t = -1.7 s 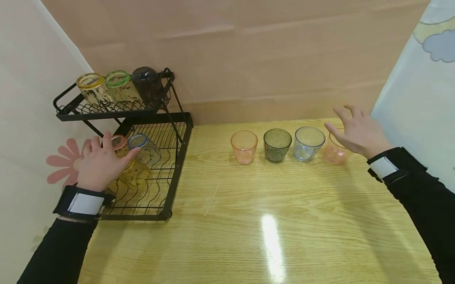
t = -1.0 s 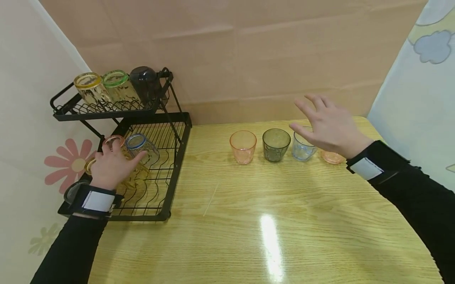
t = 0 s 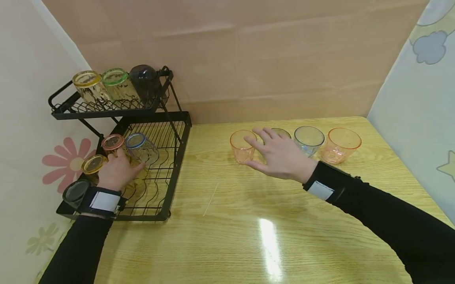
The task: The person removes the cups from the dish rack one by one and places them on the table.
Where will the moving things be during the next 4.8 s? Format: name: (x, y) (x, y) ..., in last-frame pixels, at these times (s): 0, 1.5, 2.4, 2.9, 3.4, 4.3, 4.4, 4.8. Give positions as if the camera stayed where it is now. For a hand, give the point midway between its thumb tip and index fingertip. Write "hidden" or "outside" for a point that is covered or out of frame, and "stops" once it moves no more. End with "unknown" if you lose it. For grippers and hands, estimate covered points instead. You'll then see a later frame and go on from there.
small yellow glass cup: (132, 183) (135, 166) (180, 153) (198, 157) (202, 156) (227, 182) (230, 181) (242, 179)
left hand: (132, 162) (132, 151) (174, 143) (195, 149) (198, 150) (187, 166) (184, 164) (171, 156)
right hand: (249, 151) (213, 172) (212, 144) (213, 136) (216, 139) (221, 171) (222, 174) (231, 175)

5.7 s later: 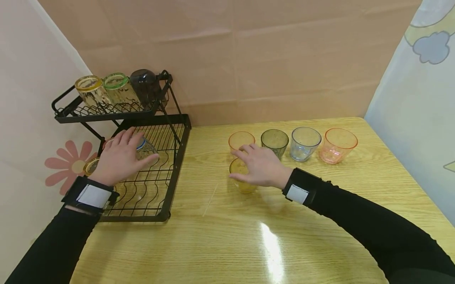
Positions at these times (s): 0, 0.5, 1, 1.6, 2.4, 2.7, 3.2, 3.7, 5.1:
blue glass cup: (146, 150) (146, 150) (146, 150) (146, 150) (151, 151) (148, 144) (142, 147) (140, 154) (185, 157)
left hand: (150, 144) (150, 136) (153, 133) (152, 135) (149, 143) (143, 140) (134, 136) (135, 142) (181, 145)
right hand: (234, 165) (239, 157) (233, 153) (220, 150) (203, 155) (201, 155) (194, 158) (183, 155) (197, 142)

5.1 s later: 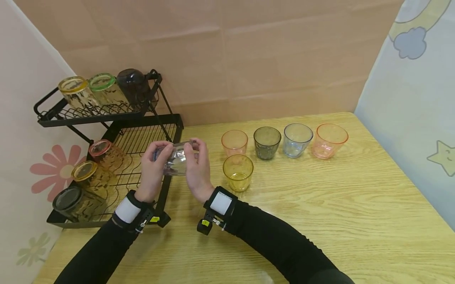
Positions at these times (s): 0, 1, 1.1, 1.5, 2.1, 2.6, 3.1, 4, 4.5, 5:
blue glass cup: (174, 159) (238, 133) (245, 133) (266, 150) (270, 165) (268, 167) (272, 170) stops
smoky gray glass cup: (78, 204) (78, 204) (78, 204) (78, 204) (78, 204) (78, 204) (78, 204) (78, 204) (88, 206) (86, 203)
left hand: (173, 146) (175, 165) (171, 165) (151, 160) (107, 145) (87, 152) (67, 167) (82, 190) (84, 178) unknown
right hand: (189, 142) (245, 120) (250, 123) (265, 145) (263, 164) (261, 163) (269, 151) (276, 152) (271, 141) (261, 138)

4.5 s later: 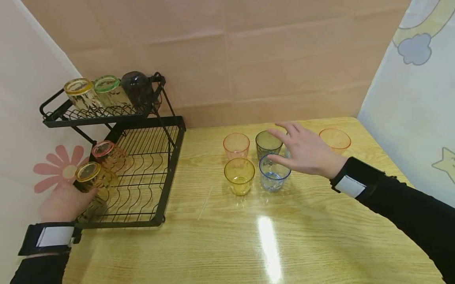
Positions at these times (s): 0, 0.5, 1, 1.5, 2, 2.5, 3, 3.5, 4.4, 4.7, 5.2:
smoky gray glass cup: (89, 207) (87, 204) (86, 201) (109, 187) (141, 167) (179, 158) (200, 152) (207, 153) (285, 144) (306, 152) (313, 168)
right hand: (273, 145) (263, 141) (246, 142) (230, 151) (218, 152) (210, 141) (213, 128) (219, 133) (284, 131) (305, 141) (307, 160)

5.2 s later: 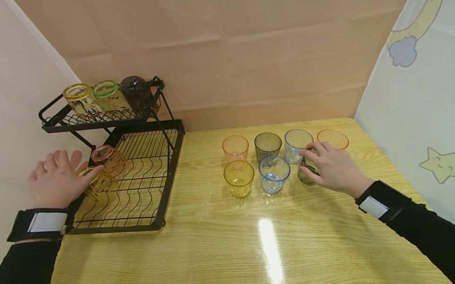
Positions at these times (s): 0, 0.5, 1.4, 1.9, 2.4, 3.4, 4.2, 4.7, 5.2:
large amber glass cup: (100, 182) (100, 182) (100, 182) (101, 187) (97, 182) (89, 172) (147, 159) (198, 160) (209, 161)
left hand: (80, 163) (82, 161) (99, 174) (99, 177) unknown
right hand: (305, 161) (297, 169) (311, 156) (314, 141) (296, 137) (250, 151) (224, 143) (223, 136) (225, 141)

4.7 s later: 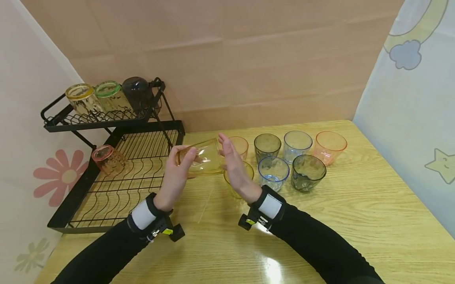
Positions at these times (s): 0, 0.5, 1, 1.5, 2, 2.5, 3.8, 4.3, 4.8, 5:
large amber glass cup: (200, 159) (212, 160) (256, 153) (323, 139) (347, 154) (342, 172) (335, 177) stops
left hand: (195, 149) (207, 153) (170, 162) (124, 151) (104, 149) (100, 146) (109, 133) (115, 139) (117, 147) (117, 149)
right hand: (224, 136) (226, 141) (266, 137) (331, 125) (352, 141) (340, 162) (319, 140) (296, 142) (282, 147) (270, 148)

